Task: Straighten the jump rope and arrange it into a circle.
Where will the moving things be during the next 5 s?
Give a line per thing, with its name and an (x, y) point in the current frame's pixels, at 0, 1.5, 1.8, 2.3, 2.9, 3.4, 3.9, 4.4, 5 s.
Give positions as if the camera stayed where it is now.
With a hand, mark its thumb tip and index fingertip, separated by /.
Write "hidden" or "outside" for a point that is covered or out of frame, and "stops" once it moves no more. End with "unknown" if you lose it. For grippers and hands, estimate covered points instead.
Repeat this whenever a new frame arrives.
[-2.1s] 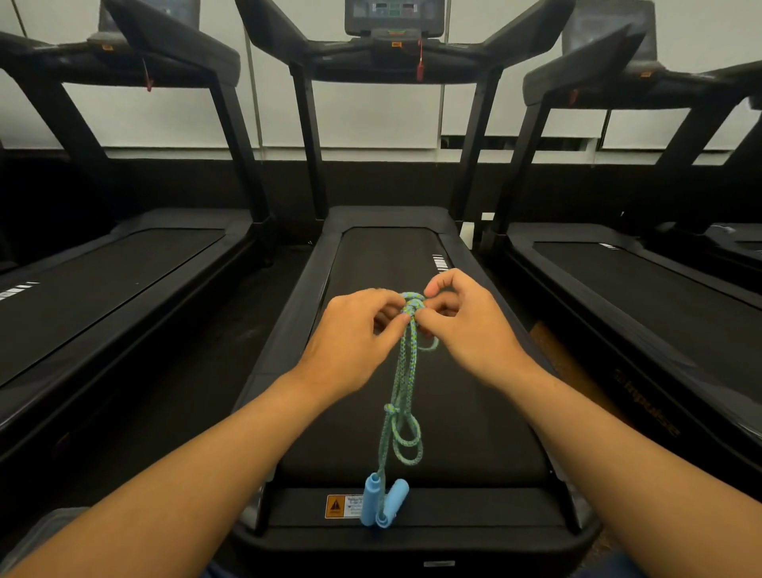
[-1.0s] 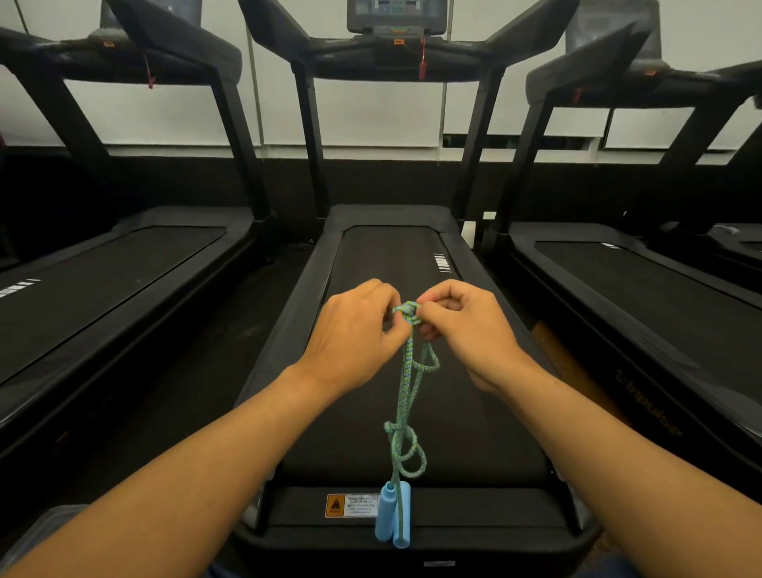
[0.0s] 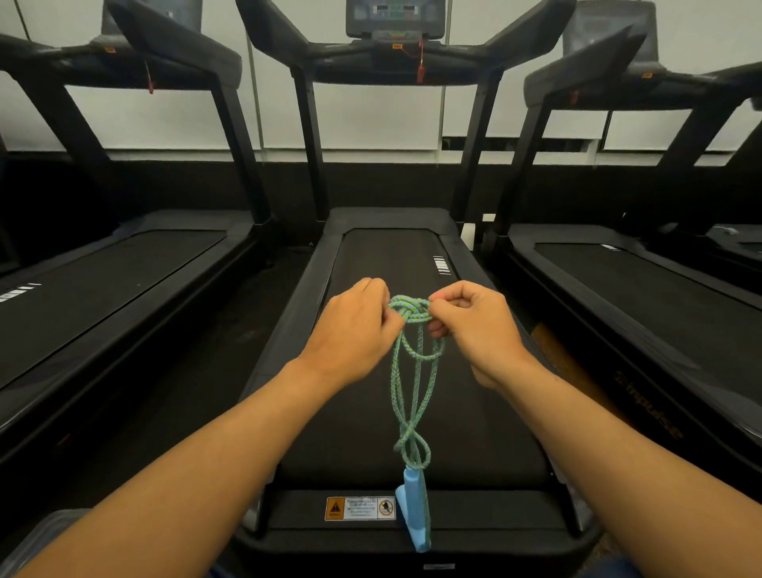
green jump rope with blue handles: (413, 393) (379, 374) (388, 368) (376, 362) (370, 355) (355, 362) (355, 358) (358, 397) (380, 420)
left hand: (388, 307)/(378, 312) (377, 283)/(390, 275) (377, 320)/(384, 287) (346, 260)/(350, 274) (317, 255)/(302, 271) (297, 247)/(272, 268) (291, 260)/(273, 276) (359, 274)/(351, 285) (390, 305)/(387, 306)
right hand: (432, 309)/(430, 306) (414, 351)/(415, 353) (422, 338)/(421, 340) (408, 370)/(410, 379) (406, 401)/(376, 383) (388, 427)/(368, 409) (403, 427)/(377, 417) (387, 352)/(379, 341) (398, 314)/(405, 297)

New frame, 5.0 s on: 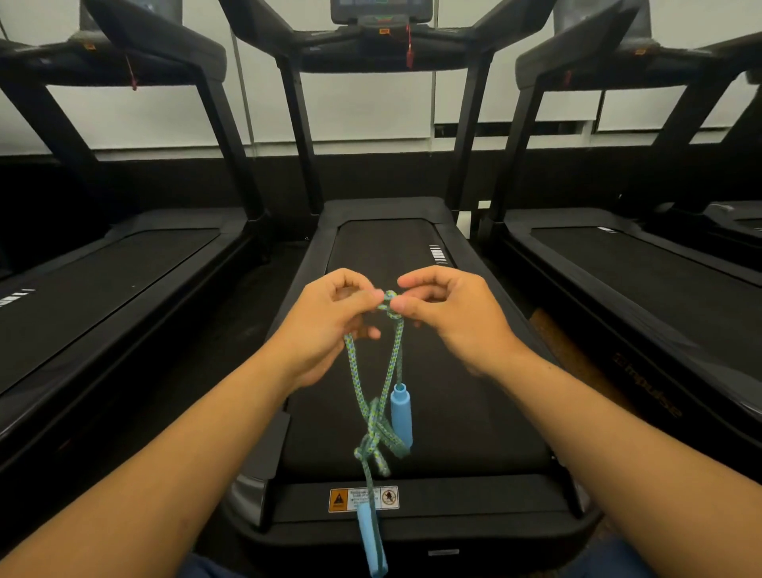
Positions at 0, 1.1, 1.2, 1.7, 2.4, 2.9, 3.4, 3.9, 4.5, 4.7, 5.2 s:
green jump rope with blue handles: (376, 411) (378, 414) (377, 414) (387, 378) (388, 388) (367, 394) (369, 415) (387, 409) (373, 410) (362, 410) (377, 402)
left hand: (382, 295)/(379, 296) (391, 320)/(405, 298) (389, 312)/(392, 309) (353, 287)/(360, 296) (407, 318)/(394, 310) (376, 284)/(383, 317) (385, 305)/(385, 328) (375, 281)/(363, 311) (370, 283)/(363, 307) (360, 275)/(363, 303) (367, 317)/(363, 313)
right hand: (390, 304)/(397, 287) (413, 313)/(401, 305) (415, 308)/(401, 297) (392, 334)/(382, 336) (402, 356)/(376, 358) (391, 329)/(389, 336) (391, 323)/(384, 321) (396, 318)/(384, 285) (386, 326)/(382, 290) (390, 319)/(386, 304) (402, 308)/(406, 306)

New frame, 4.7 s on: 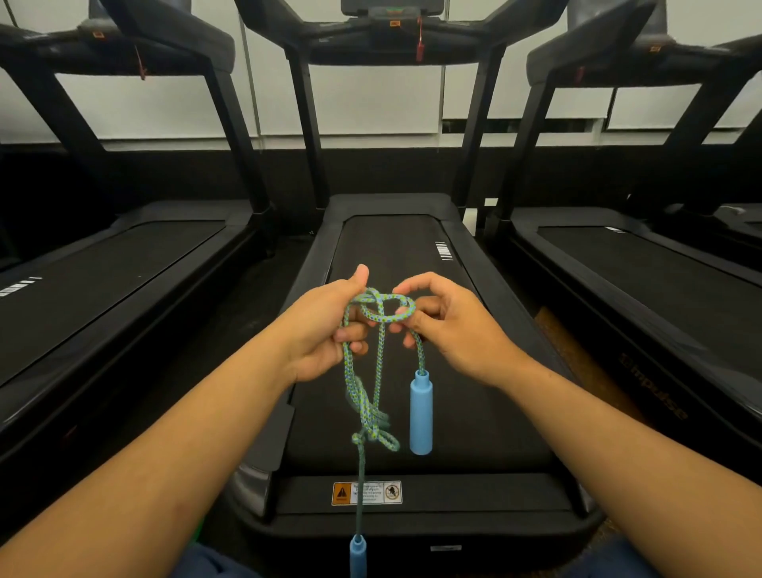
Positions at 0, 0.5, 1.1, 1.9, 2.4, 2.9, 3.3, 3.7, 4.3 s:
green jump rope with blue handles: (370, 405) (386, 398) (401, 410) (385, 372) (373, 359) (392, 371) (398, 370) (435, 360) (434, 380)
left hand: (371, 269)/(373, 297) (376, 311)/(373, 308) (395, 312)/(396, 315) (371, 284)/(363, 307) (322, 261)/(334, 271) (381, 276)/(385, 284) (292, 247)/(298, 245) (352, 320)/(355, 318) (435, 334)/(429, 319)
right hand: (400, 314)/(396, 298) (412, 303)/(416, 302) (407, 307)/(415, 309) (423, 297)/(419, 314) (399, 303)/(406, 317) (407, 302)/(436, 307) (429, 288)/(443, 299) (453, 280)/(480, 286) (440, 281)/(469, 280)

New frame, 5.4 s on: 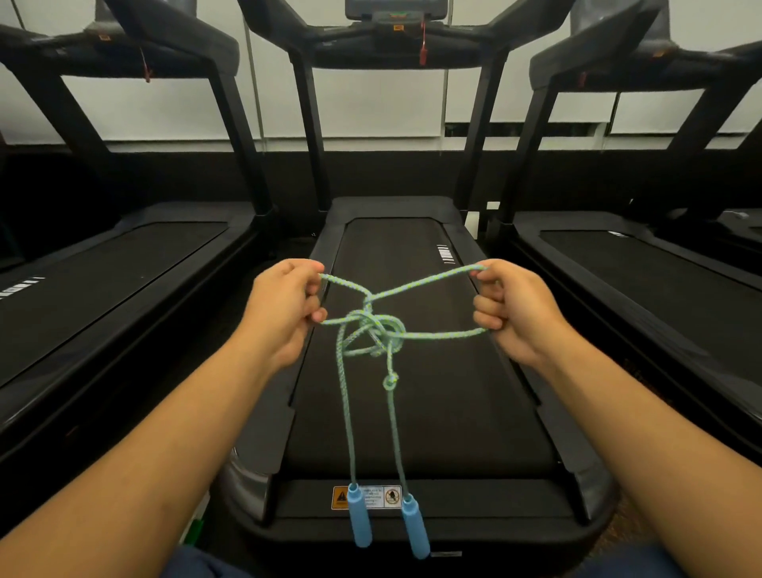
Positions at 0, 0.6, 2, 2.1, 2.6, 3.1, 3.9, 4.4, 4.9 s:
green jump rope with blue handles: (379, 336) (373, 347) (427, 333) (427, 332) (400, 328) (388, 333) (407, 346) (407, 338) (406, 340)
left hand: (316, 282)/(323, 270) (351, 262)/(353, 250) (424, 347)/(409, 264) (420, 327)/(400, 269) (399, 302)/(387, 293) (385, 286)/(363, 283) (397, 307)/(393, 308) (389, 302)/(388, 302) (377, 311)/(389, 312)
right hand: (478, 279)/(474, 276) (420, 314)/(401, 291) (446, 273)/(421, 281) (445, 273)/(420, 280) (416, 294)/(425, 317) (397, 317)/(393, 310) (414, 300)/(414, 315) (419, 284)/(403, 293) (412, 322)/(400, 320)

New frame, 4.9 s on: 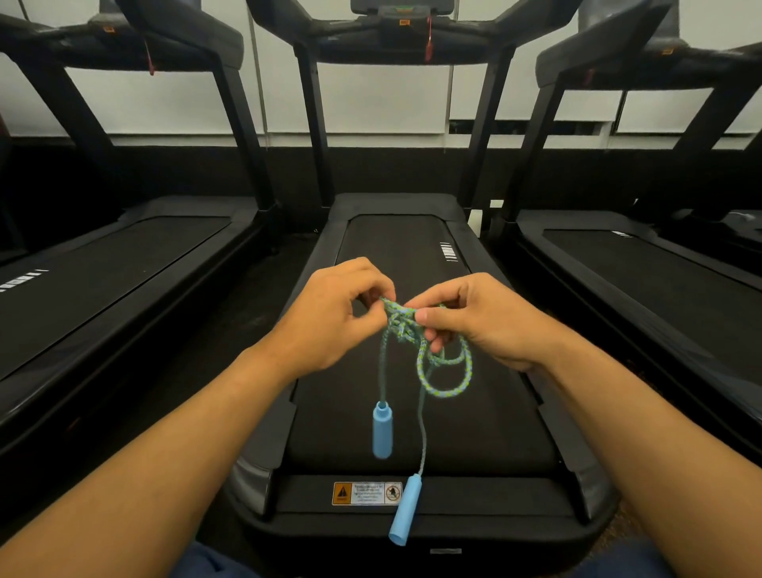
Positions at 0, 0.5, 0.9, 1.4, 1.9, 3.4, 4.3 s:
green jump rope with blue handles: (411, 336) (430, 335) (429, 350) (424, 329) (423, 317) (443, 344) (447, 347)
left hand: (382, 307)/(394, 308) (378, 324)/(393, 333) (374, 342)/(376, 356) (408, 333)/(373, 347) (417, 344)/(395, 316) (408, 306)/(410, 331) (382, 342)/(408, 326)
right hand: (417, 318)/(405, 316) (429, 284)/(434, 304) (438, 289)/(457, 320) (448, 264)/(451, 298) (474, 251)/(470, 277) (423, 303)/(422, 314) (496, 249)/(484, 256)

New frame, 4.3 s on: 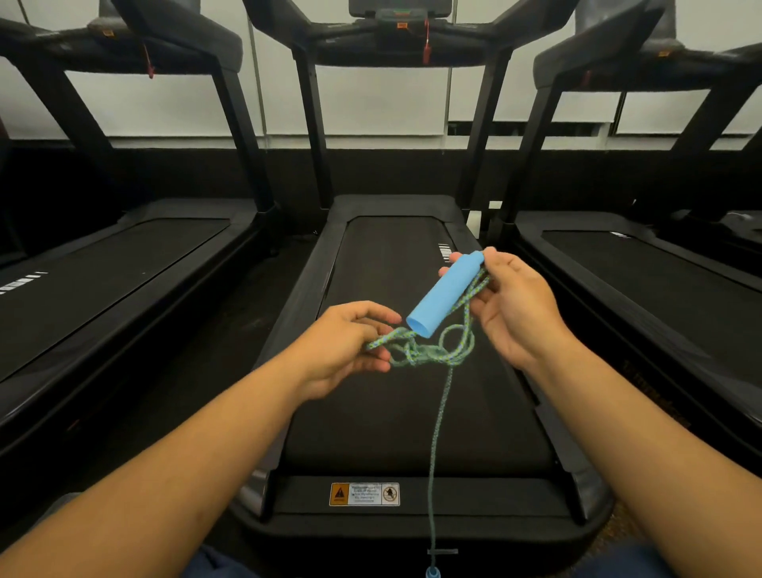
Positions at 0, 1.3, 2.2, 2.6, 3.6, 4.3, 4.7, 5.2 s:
green jump rope with blue handles: (441, 348) (438, 312) (417, 288) (412, 288) (363, 285) (379, 289) (389, 287) (384, 311)
left hand: (377, 343)/(402, 327) (296, 258)/(324, 283) (419, 255)/(409, 261) (387, 243)/(400, 254) (356, 238)/(343, 206) (368, 235)/(350, 203) (368, 257)/(373, 254) (364, 261)/(369, 281)
right hand: (489, 250)/(476, 258) (447, 277)/(432, 279) (410, 220)/(383, 240) (408, 241)/(404, 256) (476, 191)/(459, 202) (370, 292)/(370, 303) (407, 264)/(414, 274) (390, 272)/(397, 267)

